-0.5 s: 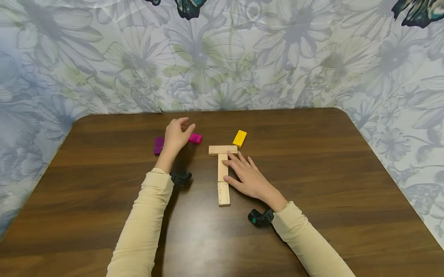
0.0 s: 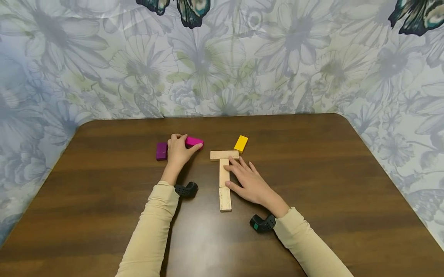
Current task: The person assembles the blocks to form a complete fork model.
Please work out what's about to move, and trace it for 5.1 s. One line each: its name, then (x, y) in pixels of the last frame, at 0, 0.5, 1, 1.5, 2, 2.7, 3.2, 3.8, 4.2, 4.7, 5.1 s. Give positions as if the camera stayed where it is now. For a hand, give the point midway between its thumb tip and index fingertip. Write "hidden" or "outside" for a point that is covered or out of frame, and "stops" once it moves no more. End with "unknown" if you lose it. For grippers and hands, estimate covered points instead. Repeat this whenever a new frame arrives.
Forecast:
pink block: (194, 142) (198, 139) (202, 141) (199, 136) (214, 133) (224, 139) (225, 141) stops
left hand: (189, 140) (194, 136) (197, 135) (192, 134) (206, 129) (219, 135) (218, 138) (216, 141) (206, 132) (164, 131) (153, 144)

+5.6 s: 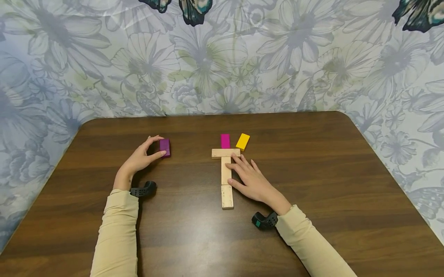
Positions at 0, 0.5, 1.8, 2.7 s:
purple block: (165, 148) (164, 147) (204, 137) hidden
left hand: (159, 146) (157, 144) (196, 133) unknown

